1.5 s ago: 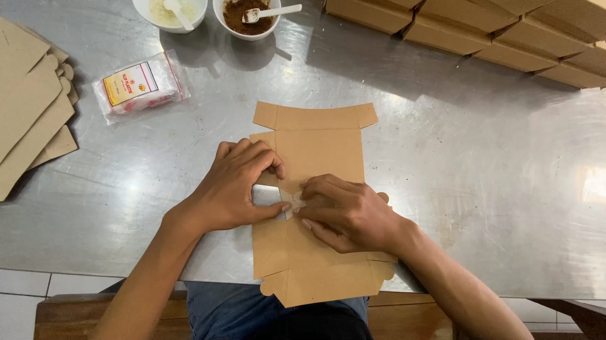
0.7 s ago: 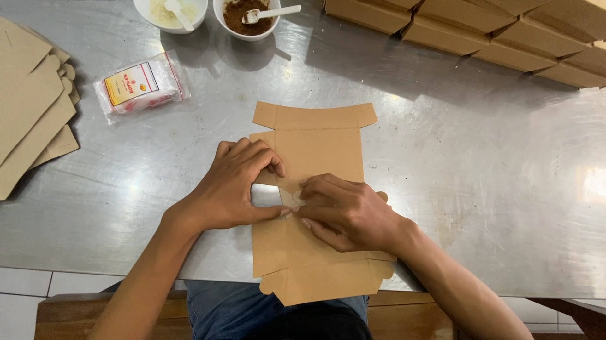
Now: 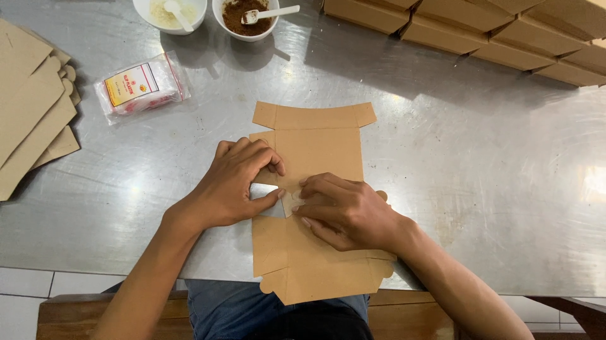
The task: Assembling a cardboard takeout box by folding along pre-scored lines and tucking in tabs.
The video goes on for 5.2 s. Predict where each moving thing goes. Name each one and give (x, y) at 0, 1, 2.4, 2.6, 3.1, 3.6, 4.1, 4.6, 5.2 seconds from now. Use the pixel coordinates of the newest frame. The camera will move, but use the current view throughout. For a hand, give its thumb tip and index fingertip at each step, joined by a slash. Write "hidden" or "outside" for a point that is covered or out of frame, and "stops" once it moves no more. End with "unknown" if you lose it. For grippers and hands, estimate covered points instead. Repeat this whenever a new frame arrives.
brown cardboard box blank: (319, 201) (320, 202) (339, 215) (349, 214) (316, 172) (310, 178) (309, 170) stops
left hand: (283, 195)/(279, 177) (286, 203)/(281, 177) (274, 217)/(280, 213) (270, 221)/(265, 217) (273, 195)/(252, 162) (324, 208)/(327, 154) (348, 225)/(341, 174) (345, 226)/(346, 169) (345, 227)/(347, 169)
right hand: (306, 218)/(305, 217) (307, 216)/(304, 215) (400, 199)/(388, 192) (431, 201)/(421, 194) (375, 167)/(375, 162) (385, 188)/(364, 178) (360, 181)/(364, 161) (348, 166)/(364, 150) (352, 180)/(361, 154)

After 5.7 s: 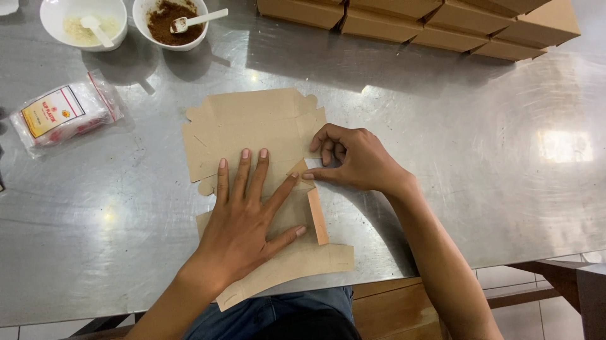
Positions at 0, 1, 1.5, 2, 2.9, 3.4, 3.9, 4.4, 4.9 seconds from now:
left hand: (305, 229)/(299, 171) (229, 226)/(201, 188) (225, 216)/(202, 192) (237, 214)/(230, 181) (224, 178)/(217, 157) (224, 199)/(218, 157) (221, 197)/(220, 153) (224, 199)/(221, 156) (228, 205)/(220, 160)
right hand: (305, 179)/(317, 156) (266, 157)/(250, 159) (265, 158)/(249, 159) (256, 181)/(237, 176) (256, 183)/(240, 183) (257, 183)/(242, 181) (258, 185)/(241, 183) (257, 180)/(242, 180) (349, 110)/(340, 98)

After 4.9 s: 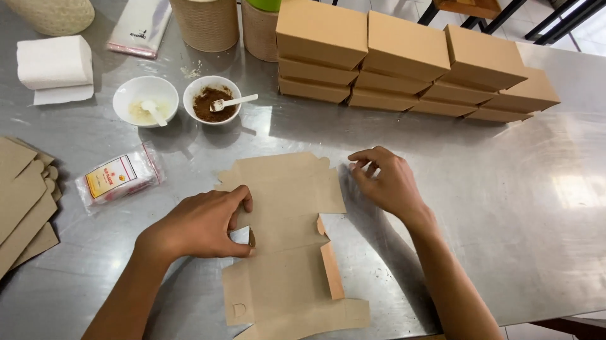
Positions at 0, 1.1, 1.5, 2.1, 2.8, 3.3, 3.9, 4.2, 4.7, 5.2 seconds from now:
left hand: (252, 257)/(246, 215) (289, 211)/(292, 194) (285, 211)/(288, 193) stops
right hand: (359, 169)/(351, 159) (307, 208)/(302, 172) (310, 206)/(308, 154) (307, 177)/(308, 145) (309, 209)/(310, 152) (307, 181)/(309, 150) (311, 214)/(311, 151) (306, 193)/(311, 148) (309, 189)/(311, 151) (311, 211)/(310, 153)

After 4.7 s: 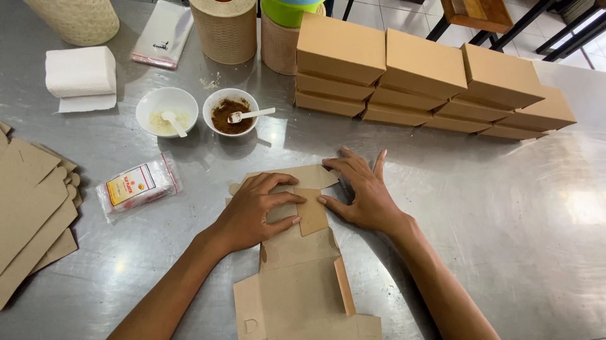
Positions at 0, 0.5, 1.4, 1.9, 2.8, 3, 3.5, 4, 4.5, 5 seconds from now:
left hand: (298, 219)/(304, 203) (298, 219)/(304, 203) (298, 219)/(303, 202) (292, 215)/(299, 197) (239, 203)/(229, 196) (253, 191)/(263, 194) (256, 198)/(256, 183) (262, 216)/(255, 185) (263, 241)/(259, 185) (257, 209)/(255, 182)
right hand: (321, 202)/(324, 165) (323, 224)/(323, 167) (321, 214)/(324, 166) (322, 225)/(324, 167) (313, 199)/(298, 202) (312, 199)/(300, 202) (298, 219)/(281, 206) stops

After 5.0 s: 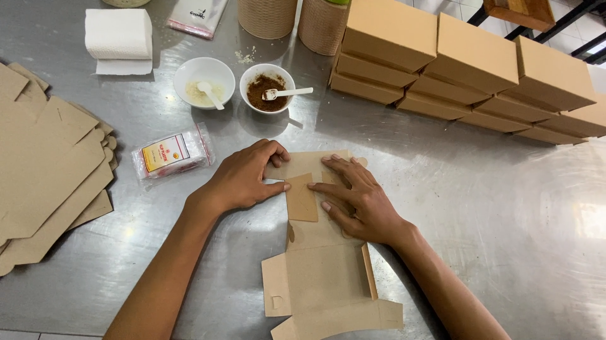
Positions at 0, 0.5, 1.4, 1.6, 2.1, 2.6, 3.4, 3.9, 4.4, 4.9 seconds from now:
left hand: (286, 188)/(285, 161) (288, 193)/(287, 162) (289, 212)/(290, 164) (290, 197)/(288, 162) (284, 181)/(285, 163) (292, 217)/(289, 163) (288, 194)/(288, 162) (283, 179)/(286, 162) (290, 195)/(289, 162) (291, 215)/(291, 164)

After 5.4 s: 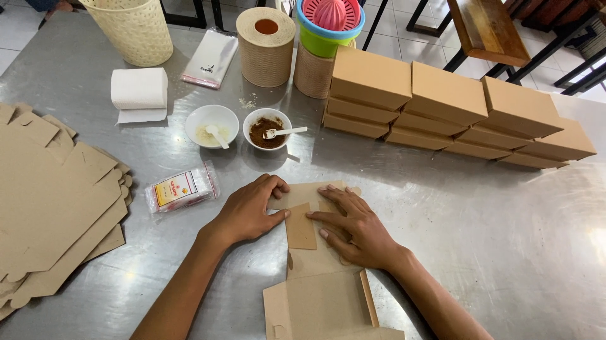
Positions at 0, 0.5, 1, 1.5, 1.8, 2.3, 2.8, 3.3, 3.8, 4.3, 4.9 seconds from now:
brown cardboard box blank: (324, 261) (323, 260) (323, 262) (322, 265) (325, 258) (362, 248) (310, 265) (313, 265) (308, 269) (300, 259) (306, 270)
left hand: (284, 215)/(285, 192) (285, 219)/(285, 193) (295, 250)/(288, 197) (322, 239)/(286, 206) (281, 240)/(276, 204) (270, 308)/(260, 292) (261, 333)/(281, 333) outside/(317, 292) outside/(306, 275) outside/(306, 276) outside/(331, 279)
right hand: (324, 229)/(308, 216) (324, 231)/(308, 216) (326, 238)/(318, 212) (358, 236)/(346, 195) (378, 226)/(370, 179) (453, 247)/(464, 207) (395, 295)/(373, 299) (383, 299)/(375, 267) (360, 230)/(327, 242) (346, 236)/(330, 223) (383, 270)/(375, 234)

